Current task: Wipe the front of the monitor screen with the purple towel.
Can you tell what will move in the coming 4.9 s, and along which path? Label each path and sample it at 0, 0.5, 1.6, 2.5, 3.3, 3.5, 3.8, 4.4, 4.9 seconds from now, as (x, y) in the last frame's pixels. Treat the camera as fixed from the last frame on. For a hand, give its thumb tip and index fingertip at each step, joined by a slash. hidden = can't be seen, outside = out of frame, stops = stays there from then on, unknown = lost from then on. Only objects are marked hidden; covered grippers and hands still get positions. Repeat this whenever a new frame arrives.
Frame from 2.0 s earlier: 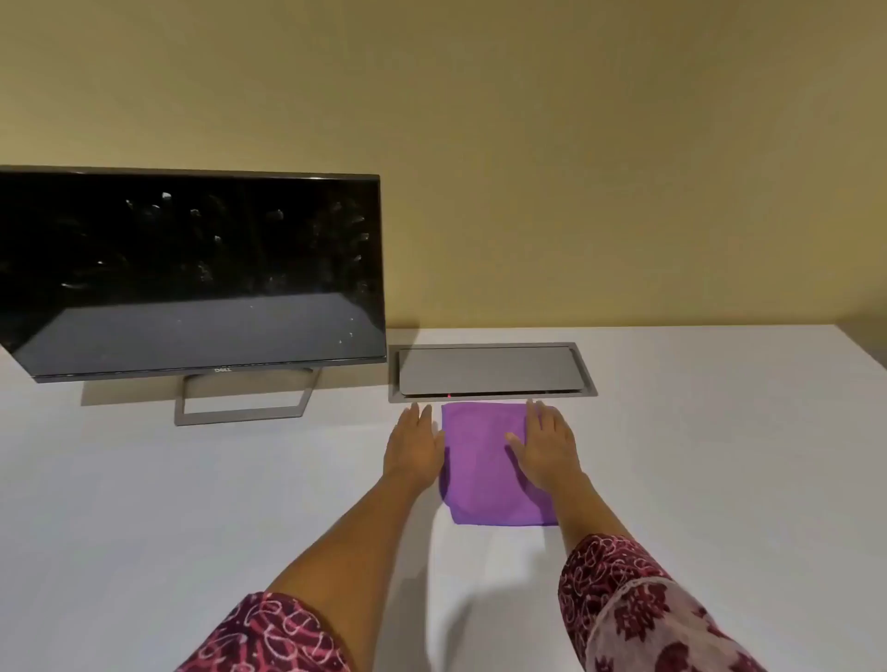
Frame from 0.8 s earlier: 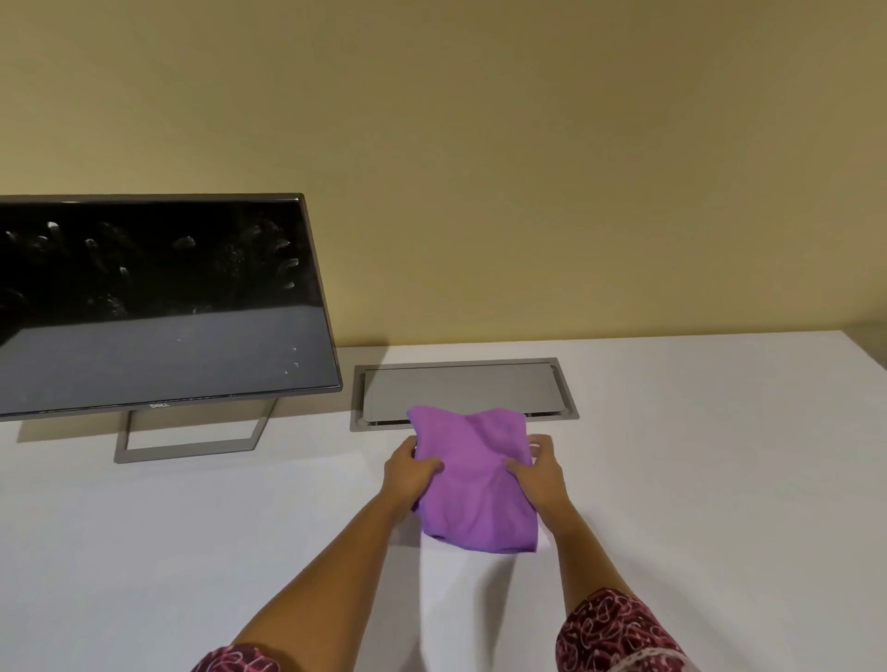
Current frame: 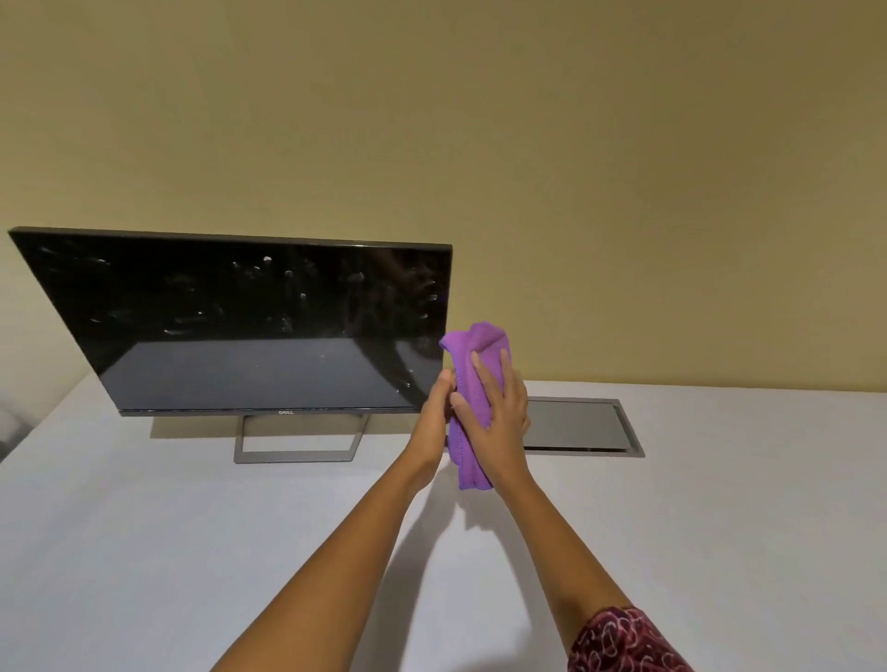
purple towel: (475, 402) (391, 365) (254, 258) (285, 261) (283, 262) (354, 268) (279, 262) (232, 260) (147, 258)
left hand: (447, 371)/(484, 374) (303, 304)/(329, 290) (143, 237)/(156, 229) (139, 235)/(159, 238) (132, 237)/(158, 232) (131, 237)/(159, 232) (138, 238)/(158, 230) (27, 239)/(54, 220) outside/(23, 220)
right hand: (451, 391)/(468, 354) (411, 355)/(432, 326) (282, 289)/(249, 225) (313, 283)/(295, 232) (309, 285)/(288, 232) (362, 279)/(356, 234) (287, 271)/(274, 226) (251, 282)/(238, 228) (181, 285)/(159, 225)

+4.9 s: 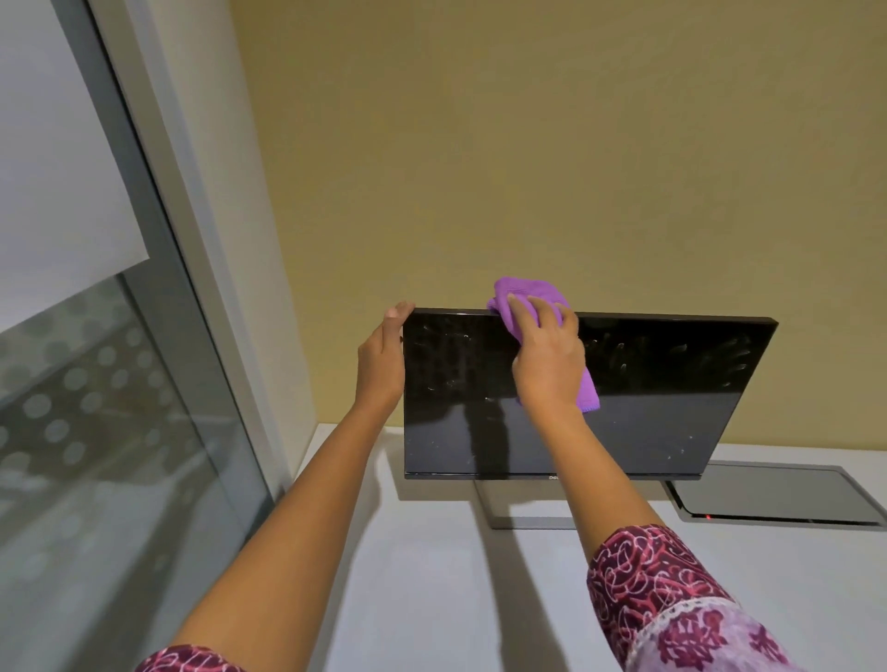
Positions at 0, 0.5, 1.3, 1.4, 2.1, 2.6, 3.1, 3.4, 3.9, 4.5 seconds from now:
purple towel: (543, 337) (459, 367) (468, 378) (464, 337) (452, 371) (458, 365) (469, 376) (466, 338) (474, 350) (468, 349)
left hand: (388, 310)/(411, 304) (361, 306)/(404, 305) (349, 310)/(403, 304) (349, 311)/(402, 304) (352, 313)/(403, 307) (354, 312)/(404, 306) (357, 312)/(403, 306) (356, 313)/(404, 308) stops
right hand: (534, 358)/(520, 305) (465, 400)/(423, 358) (477, 409)/(428, 368) (471, 362)/(424, 319) (469, 370)/(457, 325) (440, 384)/(420, 340) (463, 388)/(418, 359) (453, 344)/(422, 303) (472, 357)/(432, 315) (459, 351)/(425, 310)

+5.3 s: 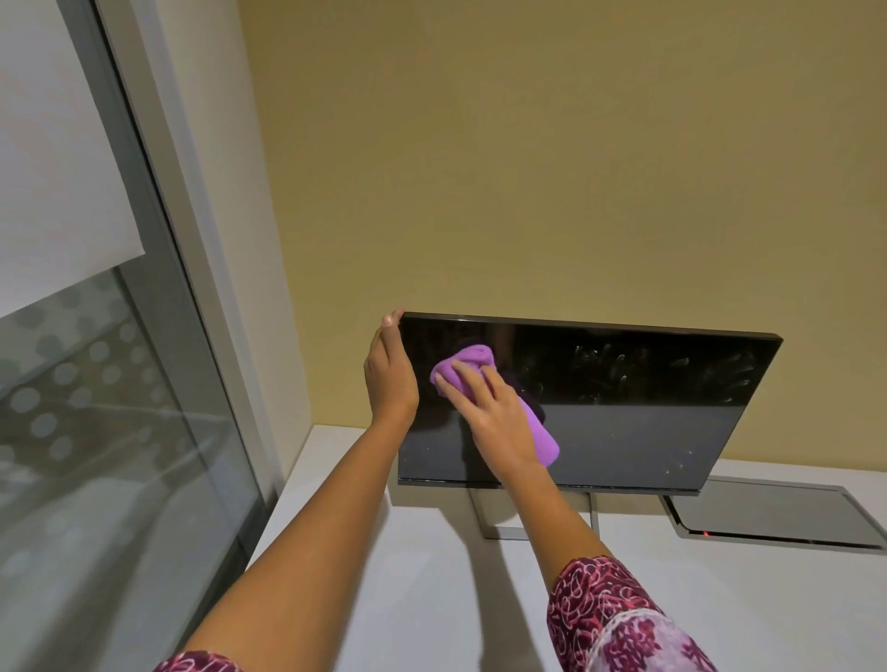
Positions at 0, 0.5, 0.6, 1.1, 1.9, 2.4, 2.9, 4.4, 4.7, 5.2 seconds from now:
purple towel: (492, 402) (535, 398) (563, 402) (590, 399) (664, 385) (677, 370) (684, 371) (737, 379) (694, 453) (704, 424)
left hand: (385, 321)/(402, 306) (414, 322)/(407, 308) (420, 323)/(408, 307) (538, 336)/(517, 311) (554, 337)/(535, 322) (557, 338)/(534, 324) (558, 338)/(533, 322) (652, 345)/(630, 325) stops
right hand: (482, 421)/(448, 369) (521, 409)/(505, 356) (544, 405)/(531, 358) (576, 395)/(569, 354) (657, 362)/(679, 335) (677, 350)/(687, 315) (686, 372)/(675, 322) (736, 358)/(749, 326) (662, 428)/(680, 399) (671, 415)/(691, 374)

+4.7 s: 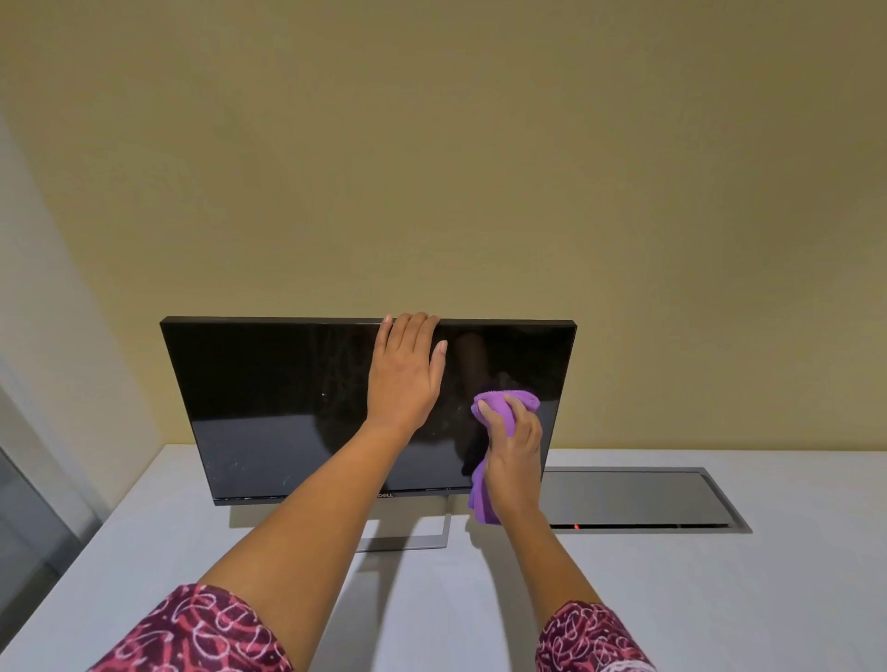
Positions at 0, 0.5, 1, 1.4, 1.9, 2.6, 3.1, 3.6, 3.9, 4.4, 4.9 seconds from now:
purple towel: (502, 448) (511, 417) (535, 356) (540, 384) (535, 384) (531, 379) (516, 396) (451, 428) (448, 367) (411, 371) (370, 416)
left hand: (436, 338)/(427, 319) (438, 338)/(427, 318) (437, 338)/(427, 319) (437, 336)/(427, 320) (437, 338)/(427, 320) (436, 338)/(427, 320) (423, 340)/(419, 317) (367, 339)/(365, 314) (330, 338)/(330, 312) (263, 338)/(268, 312) (242, 337)/(252, 312)
right hand: (473, 424)/(491, 393) (486, 410)/(495, 366) (531, 348)/(512, 307) (572, 345)/(577, 315) (573, 339)/(587, 311) (545, 354)/(566, 324) (500, 412)/(491, 356) (444, 450)/(406, 403) (439, 379)/(420, 319) (409, 386)/(375, 322) (374, 436)/(319, 389)

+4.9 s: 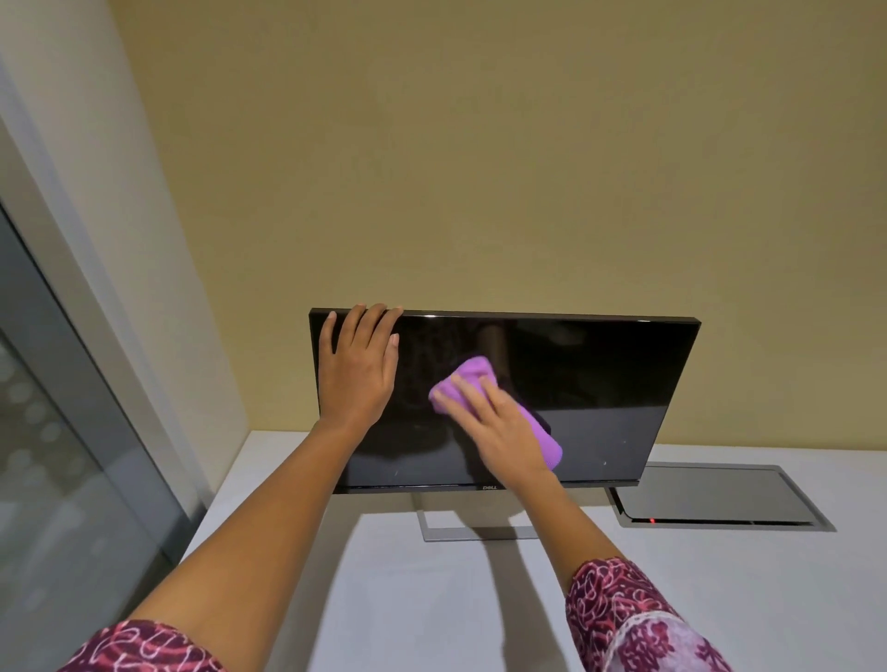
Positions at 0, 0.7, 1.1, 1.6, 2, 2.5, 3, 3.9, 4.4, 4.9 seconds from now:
purple towel: (493, 413) (456, 398) (426, 415) (406, 389) (403, 428) (400, 441) (378, 421) (384, 466) (389, 513) (369, 545)
left hand: (385, 333)/(387, 308) (362, 334)/(365, 309) (343, 332)/(346, 308) (330, 333)/(337, 307) (324, 340)/(331, 309) (279, 356)/(319, 352) (268, 366)/(322, 372) (265, 368)/(318, 370) (270, 369)/(317, 370) (275, 372)/(317, 369)
right hand: (492, 431)/(447, 385) (453, 414)/(418, 357) (420, 444)/(369, 404) (389, 415)/(347, 367) (399, 451)/(346, 407) (396, 465)/(341, 424) (366, 447)/(318, 402) (367, 494)/(319, 459) (377, 550)/(346, 490) (348, 518)/(343, 475)

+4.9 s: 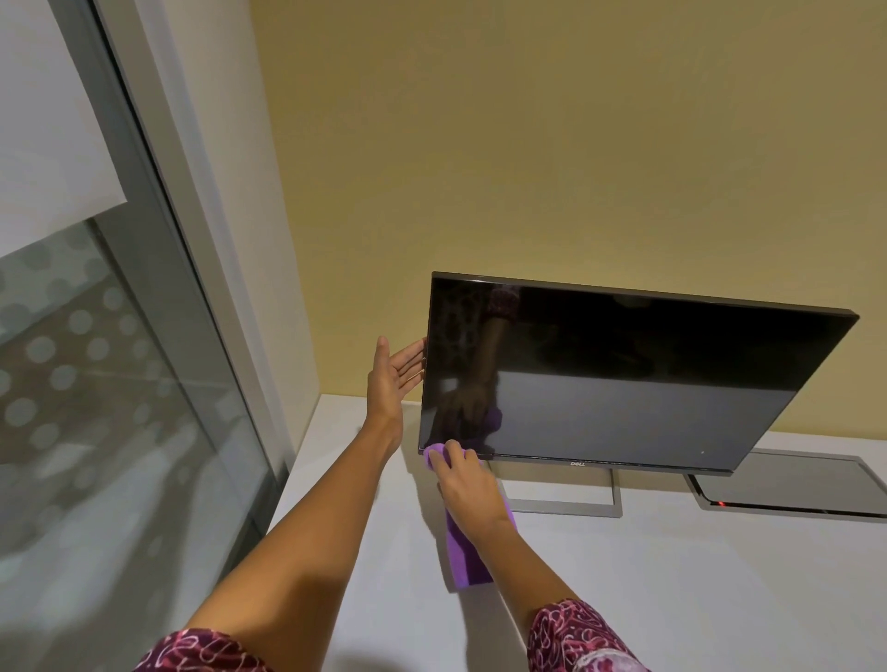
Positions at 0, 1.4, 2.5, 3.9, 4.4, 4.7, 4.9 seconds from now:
purple towel: (468, 517) (475, 528) (455, 500) (535, 369) (570, 342) (598, 368) (669, 346)
left hand: (387, 341)/(423, 339) (395, 342)/(423, 339) (396, 345)/(424, 341) (417, 346)/(423, 340) (453, 313)/(426, 294) (499, 288)/(485, 268) (536, 288)/(518, 279)
right hand: (446, 489)/(438, 447) (443, 482)/(446, 446) (427, 454)/(432, 428) (524, 390)/(503, 334) (563, 354)/(543, 306) (596, 378)/(577, 333) (654, 339)/(692, 295)

